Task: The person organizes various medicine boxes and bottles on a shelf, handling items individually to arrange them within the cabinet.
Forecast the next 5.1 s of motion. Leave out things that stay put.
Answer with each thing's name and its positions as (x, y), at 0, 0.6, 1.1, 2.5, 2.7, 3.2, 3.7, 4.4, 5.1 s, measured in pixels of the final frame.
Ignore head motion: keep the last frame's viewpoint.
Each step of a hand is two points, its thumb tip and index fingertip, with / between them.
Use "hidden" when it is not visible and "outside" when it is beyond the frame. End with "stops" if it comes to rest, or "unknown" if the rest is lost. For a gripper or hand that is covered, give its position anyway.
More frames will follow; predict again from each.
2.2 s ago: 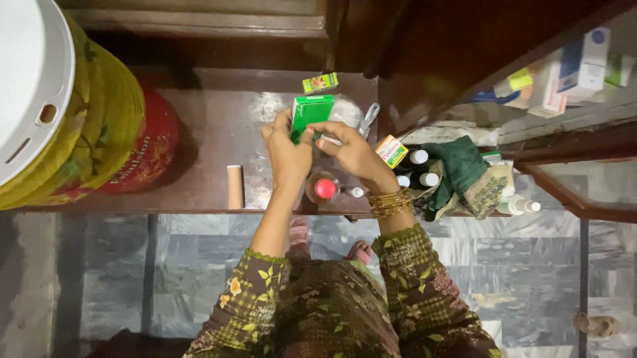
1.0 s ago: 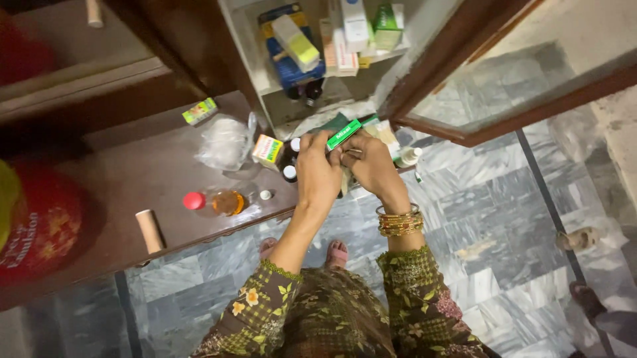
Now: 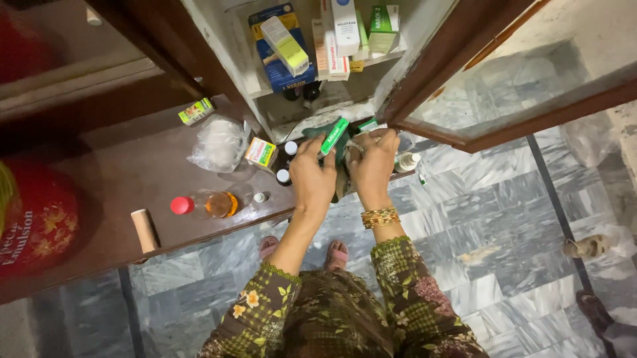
green Mixel medicine box: (334, 135) (335, 126) (354, 138) (365, 125) (368, 131) (368, 102) (399, 121) (381, 148) (368, 133)
green and beige patterned cloth: (343, 154) (352, 146) (364, 179) (376, 187) (372, 183) (371, 185) (390, 176) (379, 202) (383, 195)
left hand: (330, 151)/(322, 132) (326, 149)/(321, 118) (352, 156)/(350, 132) (349, 146)/(356, 126) (356, 157)/(368, 142) (368, 130)/(356, 94) (390, 155)/(394, 110) (382, 175)/(387, 134) (375, 161)/(356, 102)
right hand: (357, 152)/(357, 137) (359, 128)/(364, 123) (375, 108)/(387, 112) (379, 123)/(390, 119) (404, 100)/(408, 102) (375, 134)/(381, 119) (434, 94)/(432, 75) (411, 107)/(403, 100) (405, 121)/(410, 109)

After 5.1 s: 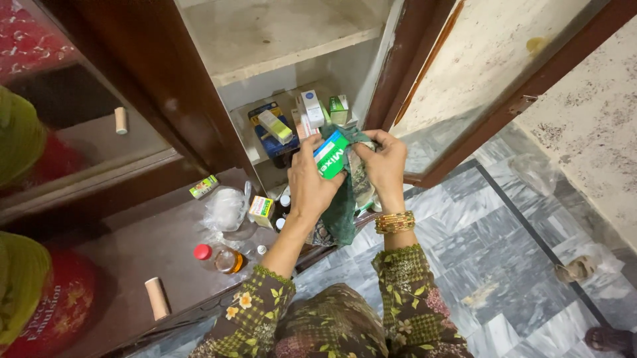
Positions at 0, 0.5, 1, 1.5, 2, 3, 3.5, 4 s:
green Mixel medicine box: (331, 154) (327, 162) (328, 166) (323, 162) (325, 150) (309, 142) (283, 129) (268, 120)
green and beige patterned cloth: (348, 189) (345, 182) (342, 189) (339, 195) (341, 206) (319, 223) stops
left hand: (342, 173)/(319, 135) (321, 171)/(306, 128) (326, 170)/(307, 118) (321, 173)/(302, 120) (324, 171)/(304, 123) (320, 165)/(286, 137) (292, 160)/(272, 140) (280, 148)/(260, 131)
right hand: (356, 144)/(357, 137) (344, 159)/(336, 141) (338, 161)/(335, 142) (337, 161)/(331, 144) (346, 159)/(348, 147) (318, 159)/(322, 143) (300, 152)/(307, 138) (288, 142)/(295, 133)

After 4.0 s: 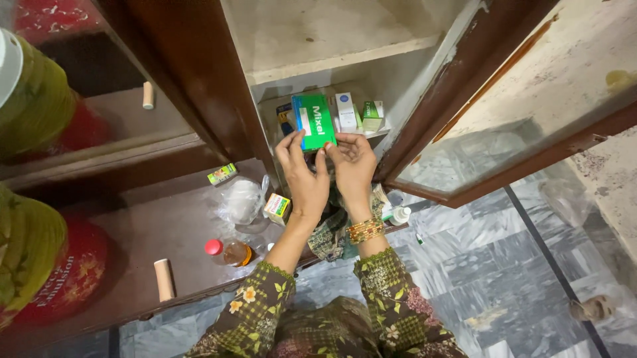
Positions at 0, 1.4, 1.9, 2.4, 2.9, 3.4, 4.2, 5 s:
small lime-green and white medicine box: (222, 174) (222, 174) (222, 174) (222, 174) (222, 174) (222, 174) (244, 178) (230, 175)
left hand: (321, 151)/(303, 131) (318, 160)/(320, 146) (279, 187)/(278, 172) (239, 197)/(231, 180) (241, 195)/(233, 186) (256, 196)/(234, 189) (261, 197)/(239, 190) (239, 190)/(207, 170)
right hand: (328, 145)/(336, 136) (336, 161)/(333, 150) (291, 188)/(284, 179) (246, 195)/(239, 176) (250, 194)/(241, 175) (259, 191)/(247, 171) (260, 193)/(258, 170) (251, 183)/(248, 164)

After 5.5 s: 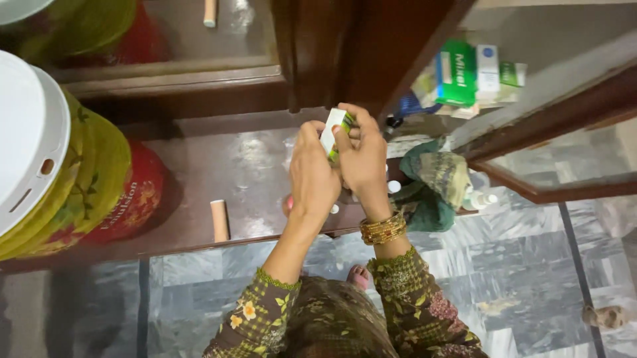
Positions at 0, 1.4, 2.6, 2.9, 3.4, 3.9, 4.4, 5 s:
small lime-green and white medicine box: (336, 132) (455, 194) (567, 204) (608, 216) (599, 224) (609, 224) (623, 224) outside
green and beige patterned cloth: (434, 185) (430, 193) (494, 224) (485, 232) (486, 238) (498, 235) (505, 247) (524, 238)
left hand: (336, 153)/(322, 129) (417, 205)/(411, 157) (463, 196)/(494, 149) (477, 180)/(519, 126) (472, 183)/(509, 129) (478, 190)/(518, 114) (485, 191)/(526, 117) (510, 192)/(545, 122)
right hand: (338, 130)/(342, 109) (432, 194)/(448, 178) (503, 169)/(511, 165) (495, 181)/(515, 179) (495, 180)/(514, 174) (523, 174)/(523, 165) (515, 181)/(528, 182) (582, 162)/(574, 155)

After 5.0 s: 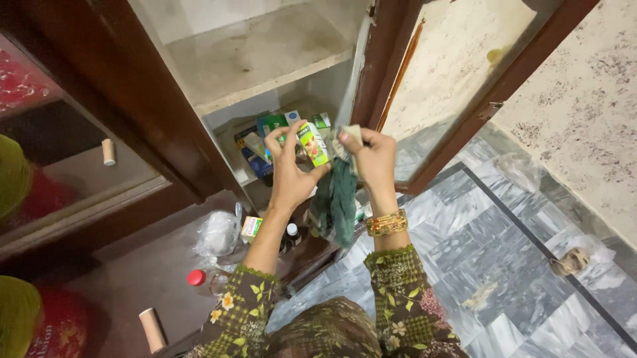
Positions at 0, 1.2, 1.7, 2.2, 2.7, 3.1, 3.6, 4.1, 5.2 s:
small lime-green and white medicine box: (313, 144) (320, 149) (311, 145) (304, 144) (294, 145) (301, 147) (307, 156) (310, 155) (302, 158)
green and beige patterned cloth: (339, 189) (342, 188) (336, 196) (337, 193) (321, 189) (329, 184) (324, 191) (321, 194) (318, 200)
left hand: (326, 168)/(304, 123) (334, 175)/(311, 128) (323, 166)/(301, 118) (318, 164)/(290, 132) (297, 148)/(287, 143) (309, 164)/(277, 125) (306, 168)/(305, 146) (305, 173)/(309, 146) (302, 169)/(297, 146)
right hand: (342, 134)/(342, 132) (349, 133)/(346, 131) (327, 153)/(329, 153) (327, 147)/(326, 149) (314, 153)/(320, 142) (334, 138)/(333, 133) (313, 139)/(318, 135) (319, 143)/(321, 143) (315, 155)/(315, 155)

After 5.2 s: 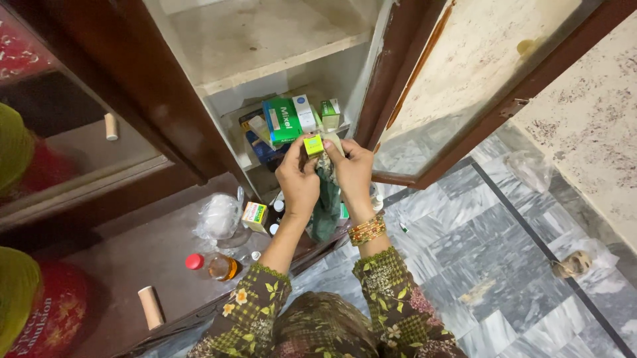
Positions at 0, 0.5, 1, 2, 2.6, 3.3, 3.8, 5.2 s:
small lime-green and white medicine box: (314, 146) (318, 151) (321, 163) (302, 150) (283, 123) (281, 117) stops
green and beige patterned cloth: (326, 191) (330, 195) (332, 204) (311, 211) (311, 211) (311, 211) (311, 211) (321, 184)
left hand: (313, 158)/(308, 133) (319, 166)/(310, 141) (323, 178)/(316, 155) (309, 152)/(289, 136) (281, 137)/(273, 127) (280, 139)/(273, 122) (300, 148)/(298, 141) (320, 206)/(315, 172)
right hand: (326, 143)/(326, 143) (333, 158)/(332, 154) (335, 180)/(339, 169) (308, 173)/(316, 145) (288, 141)/(292, 131) (289, 135)/(289, 121) (306, 146)/(305, 136) (328, 198)/(321, 185)

